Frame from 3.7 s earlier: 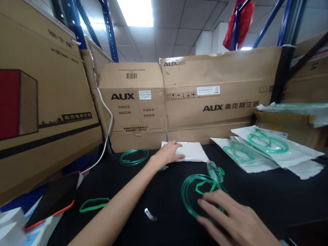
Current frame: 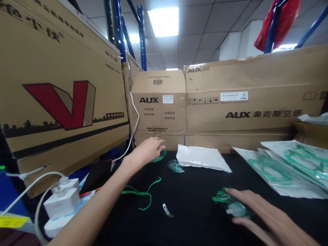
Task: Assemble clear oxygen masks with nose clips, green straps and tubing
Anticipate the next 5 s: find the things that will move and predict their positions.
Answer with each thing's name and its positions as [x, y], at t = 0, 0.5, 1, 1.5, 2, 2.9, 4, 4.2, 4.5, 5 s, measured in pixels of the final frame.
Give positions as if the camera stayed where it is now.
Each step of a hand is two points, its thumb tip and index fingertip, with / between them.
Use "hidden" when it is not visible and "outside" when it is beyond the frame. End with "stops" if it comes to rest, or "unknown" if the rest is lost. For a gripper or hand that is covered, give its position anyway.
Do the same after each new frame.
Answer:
clear oxygen mask: [232, 204] [226, 217] [226, 225] [248, 220] [230, 232] [235, 226] [283, 217] [272, 216] [251, 214] [207, 202]
green elastic strap: [219, 198] [203, 198] [201, 199] [226, 229] [207, 208] [181, 211] [201, 227] [208, 219] [148, 190] [145, 185]
metal nose clip: hidden hidden hidden hidden hidden hidden hidden hidden [242, 210] [196, 193]
left hand: [168, 148]/[168, 144] [208, 215]/[217, 201] [209, 213]/[215, 221] [213, 216]/[220, 223] [212, 226]/[219, 233] [219, 228]/[222, 221] [224, 229]/[220, 240] [210, 208]/[215, 212] [154, 169]/[156, 171] [173, 193]/[181, 186]
right hand: [231, 218]/[220, 191] [228, 229]/[218, 208] [231, 235]/[216, 212] [252, 226]/[237, 209] [237, 241]/[220, 217] [240, 238]/[226, 213] [290, 230]/[269, 206] [279, 228]/[260, 203] [259, 226]/[243, 201] [235, 218]/[199, 199]

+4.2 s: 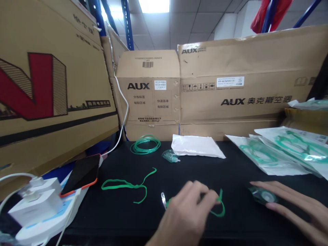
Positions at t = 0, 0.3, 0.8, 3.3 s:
clear oxygen mask: [263, 195] [246, 196] [204, 190] [201, 188]
green elastic strap: [208, 207] [142, 184] [139, 178] [139, 178]
metal nose clip: hidden [237, 193] [193, 181] [194, 184]
left hand: [210, 196]/[214, 200] [148, 161]/[150, 163] [170, 184]/[178, 176] [183, 186]/[189, 183]
right hand: [268, 205]/[252, 185] [252, 206]/[237, 184] [231, 201]/[196, 187] unknown

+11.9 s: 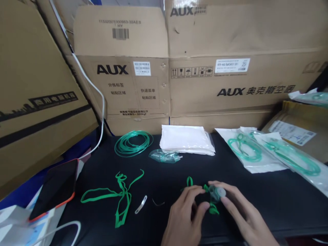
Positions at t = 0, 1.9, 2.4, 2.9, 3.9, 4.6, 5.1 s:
clear oxygen mask: [216, 194] [233, 188] [224, 191] [213, 194] [221, 188] [197, 188] [192, 186]
green elastic strap: [201, 193] [206, 199] [210, 194] [193, 191] [141, 243] [113, 185] [113, 185]
left hand: [203, 203]/[206, 193] [215, 210]/[214, 219] [209, 197]/[211, 205] [190, 189]/[196, 189] [151, 216]/[146, 242] [142, 216]/[148, 197] [153, 210]/[163, 203]
right hand: [222, 196]/[213, 187] [230, 193]/[230, 180] unknown

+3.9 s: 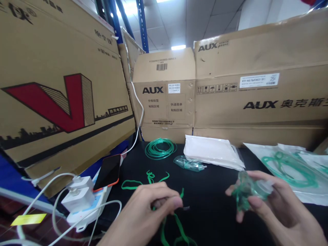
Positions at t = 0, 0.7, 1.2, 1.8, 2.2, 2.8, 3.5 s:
clear oxygen mask: [251, 191] [224, 197] [218, 193] [219, 197] [226, 197] [227, 202] [234, 209]
green elastic strap: [173, 222] [148, 175] stops
metal nose clip: hidden hidden hidden [214, 194] [217, 196] [218, 201] [227, 209]
left hand: [182, 198]/[178, 221] [171, 205]/[175, 191] [180, 205]/[188, 204] [197, 199]/[199, 192] [217, 196]/[216, 203] [220, 206]/[230, 209] [221, 208]/[223, 212]
right hand: [245, 194]/[241, 176] [236, 216]/[211, 197] [228, 212]/[213, 195] [227, 212]/[214, 196] [226, 207]/[219, 188] [224, 211]/[217, 195] [228, 209]/[222, 199]

